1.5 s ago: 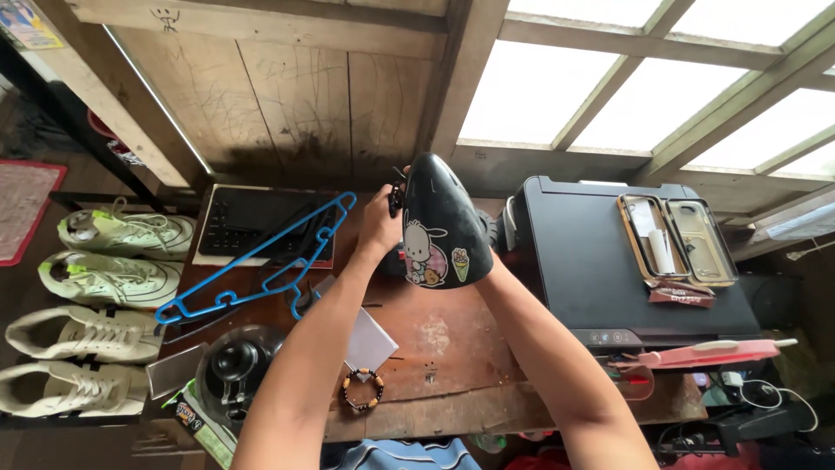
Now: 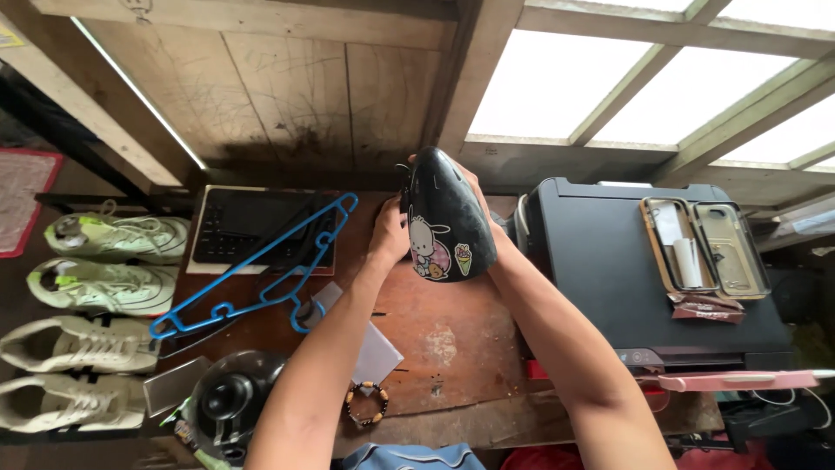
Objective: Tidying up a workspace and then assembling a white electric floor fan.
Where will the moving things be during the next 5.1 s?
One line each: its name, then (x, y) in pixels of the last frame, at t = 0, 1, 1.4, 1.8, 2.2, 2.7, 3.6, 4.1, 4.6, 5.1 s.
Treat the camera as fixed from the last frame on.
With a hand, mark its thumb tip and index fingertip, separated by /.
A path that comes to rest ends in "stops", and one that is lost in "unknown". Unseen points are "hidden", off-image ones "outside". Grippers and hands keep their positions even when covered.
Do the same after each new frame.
black desk lamp with cartoon stickers: (444, 219) (446, 206) (460, 243) stops
black keyboard stacked on books: (265, 230) (265, 230) (265, 230) (265, 230) (265, 230) (252, 268) (259, 263) (282, 258) stops
bunch of blue and black hangers: (261, 272) (261, 272) (261, 272) (261, 272) (261, 272) (261, 272) (265, 302) (290, 302) (288, 304) (274, 307)
left hand: (417, 215)/(414, 189) (415, 225)/(383, 181) (396, 238)/(342, 199) (357, 260)/(327, 222) (221, 282)/(213, 253) (185, 294)/(173, 275) (203, 292)/(198, 272) (224, 288)/(222, 267) (218, 294)/(217, 274) (174, 396)/(200, 360)
right hand: (424, 189)/(417, 161) (428, 203)/(427, 185) (411, 247)/(422, 234) (372, 288)/(376, 275) (339, 289)/(344, 276) (321, 296)/(349, 274) (309, 297)/(342, 275) (339, 292)/(363, 276) (340, 300)/(353, 286) (278, 398)/(282, 382)

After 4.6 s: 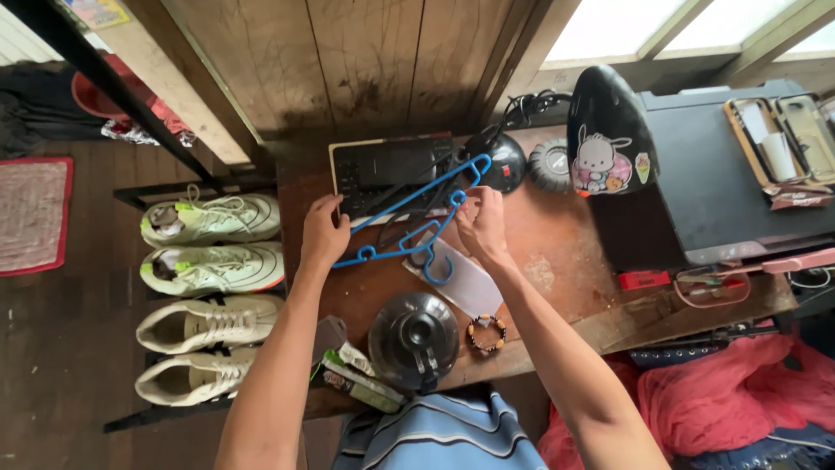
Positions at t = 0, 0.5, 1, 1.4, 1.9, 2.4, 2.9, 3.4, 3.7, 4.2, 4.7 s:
bunch of blue and black hangers: (411, 215) (412, 213) (412, 213) (412, 213) (412, 213) (412, 213) (412, 213) (412, 213) (412, 213) (412, 213) (385, 222)
large dark translucent water bottle: (414, 338) (414, 338) (424, 341) (460, 343) (565, 286) (592, 220) (589, 201) (581, 203) (583, 215) stops
left hand: (344, 214)/(340, 195) (361, 286)/(380, 253) (399, 387)/(414, 295) (433, 397)/(444, 291) (536, 321)/(555, 238) (585, 256)/(591, 180) (600, 232)/(612, 182) (574, 230)/(578, 170) (506, 237)/(507, 202) (420, 291)/(424, 278) (370, 307)/(370, 293)
right hand: (458, 207)/(469, 193) (467, 271)/(459, 263) (424, 359)/(435, 322) (472, 362)/(492, 327) (597, 281)/(628, 255) (630, 206)/(651, 186) (628, 176)/(647, 158) (630, 185)/(654, 158) (554, 246)/(560, 233) (445, 288)/(437, 269) (414, 273)/(410, 252)

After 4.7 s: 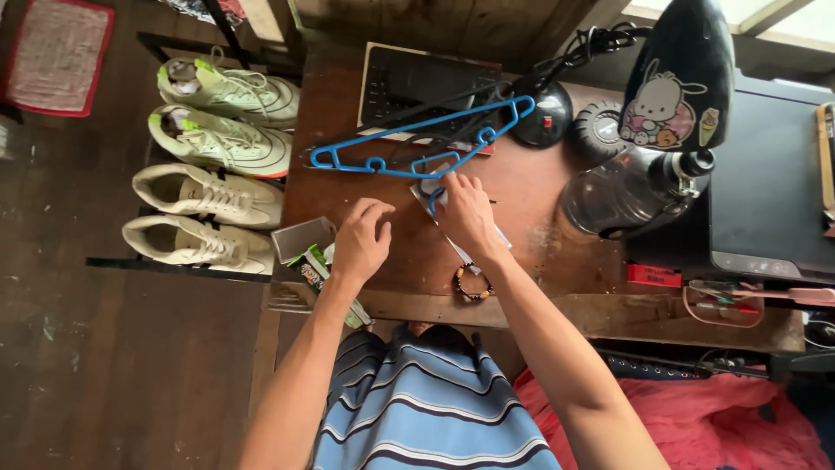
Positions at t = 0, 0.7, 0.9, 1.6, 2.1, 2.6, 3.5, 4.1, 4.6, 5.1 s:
bunch of blue and black hangers: (424, 141) (428, 136) (409, 129) (413, 124) (425, 158) (470, 190) (594, 321) (665, 390) (681, 379) (685, 374)
left hand: (387, 224)/(390, 210) (403, 222)/(405, 206) (401, 218)/(407, 201) (398, 197)/(402, 162) (416, 179)/(410, 134) (454, 210)/(461, 163) (570, 313)/(570, 303) (635, 372)/(634, 363) (661, 367)/(658, 353) (664, 365)/(669, 349)
right hand: (440, 204)/(442, 180) (438, 212)/(445, 204) (432, 201)/(436, 194) (447, 185)/(450, 171) (454, 137)/(457, 128) (475, 162)/(481, 144) (687, 336)/(699, 327) (737, 392)/(741, 385) (758, 356)/(767, 346) (768, 350)/(781, 326)

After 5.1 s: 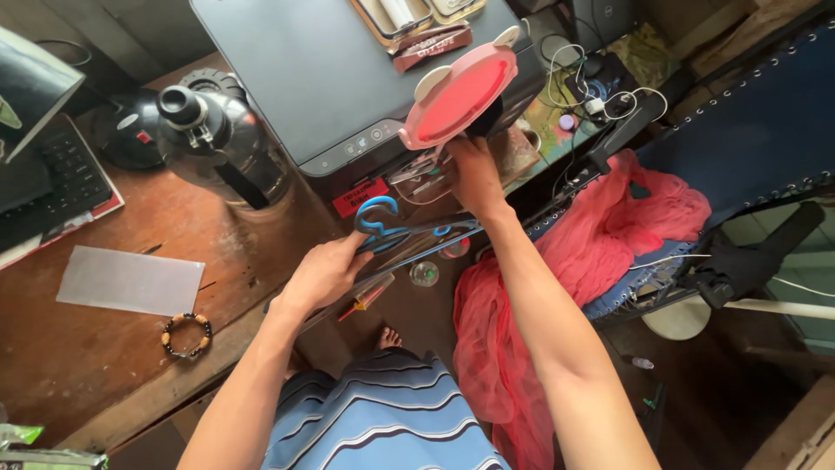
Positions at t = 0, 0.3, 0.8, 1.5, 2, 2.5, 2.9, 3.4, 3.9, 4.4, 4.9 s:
pink clothespin: hidden hidden hidden hidden (451, 212) (442, 235) (417, 246) (415, 255) (416, 251) stops
left hand: (369, 257)/(369, 240) (374, 254)/(373, 239) (378, 248)/(372, 237) (385, 241)/(383, 231) (382, 236)/(373, 232) (384, 227)/(378, 227) (374, 234)/(363, 237) stops
right hand: (459, 169)/(443, 145) (452, 170)/(442, 143) (450, 170)/(441, 163) (470, 162)/(475, 150) (465, 210)/(496, 203) (445, 238)/(458, 231) (463, 201)/(467, 195) (444, 171)/(432, 161) (448, 168)/(437, 145) stops

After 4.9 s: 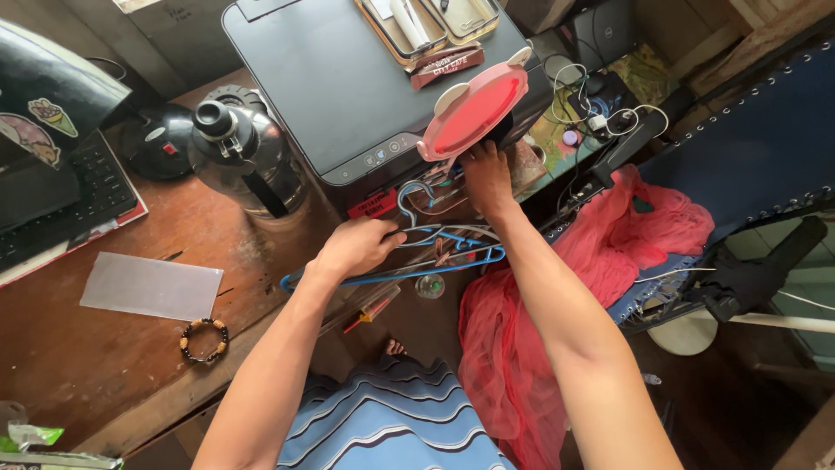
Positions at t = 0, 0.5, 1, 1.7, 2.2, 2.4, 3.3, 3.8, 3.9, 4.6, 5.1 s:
bunch of blue and black hangers: (415, 251) (410, 251) (420, 250) (473, 271) (513, 329) (547, 380) outside outside outside outside outside
pink clothespin: (440, 248) (438, 249) (454, 244) (492, 265) (524, 325) (551, 372) outside outside outside outside hidden
blue clothespin: hidden hidden (493, 224) (507, 275) (530, 335) (562, 391) hidden hidden hidden hidden hidden
left hand: (404, 237)/(390, 242) (400, 239)/(386, 243) (406, 236)/(394, 245) (447, 253)/(439, 265) (481, 309)/(479, 299) (509, 358)/(511, 340) outside outside outside outside outside
right hand: (473, 171)/(463, 153) (483, 176)/(474, 157) (507, 236)/(509, 225) (517, 281)/(514, 277) (544, 353)/(544, 344) (544, 405)/(561, 393) outside outside outside outside outside

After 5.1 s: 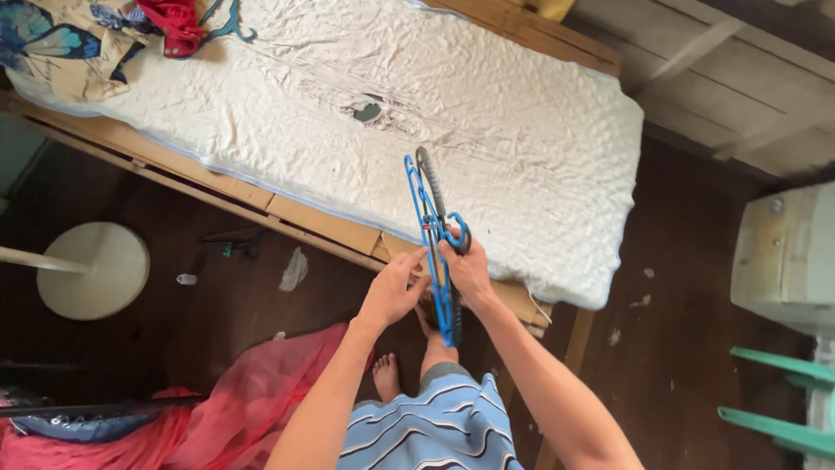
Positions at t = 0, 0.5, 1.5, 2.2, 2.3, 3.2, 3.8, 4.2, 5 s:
bunch of blue and black hangers: (437, 245) (417, 227) (485, 292) (485, 292) (485, 292) hidden hidden hidden hidden
left hand: (429, 280)/(426, 249) (412, 237)/(413, 220) (377, 213)/(374, 201) (314, 385)/(313, 374) (309, 433)/(307, 422) outside outside outside outside
right hand: (441, 243)/(443, 230) (413, 217)/(418, 210) (393, 200)/(392, 193) (334, 364)/(330, 358) (325, 415)/(322, 408) outside outside outside outside

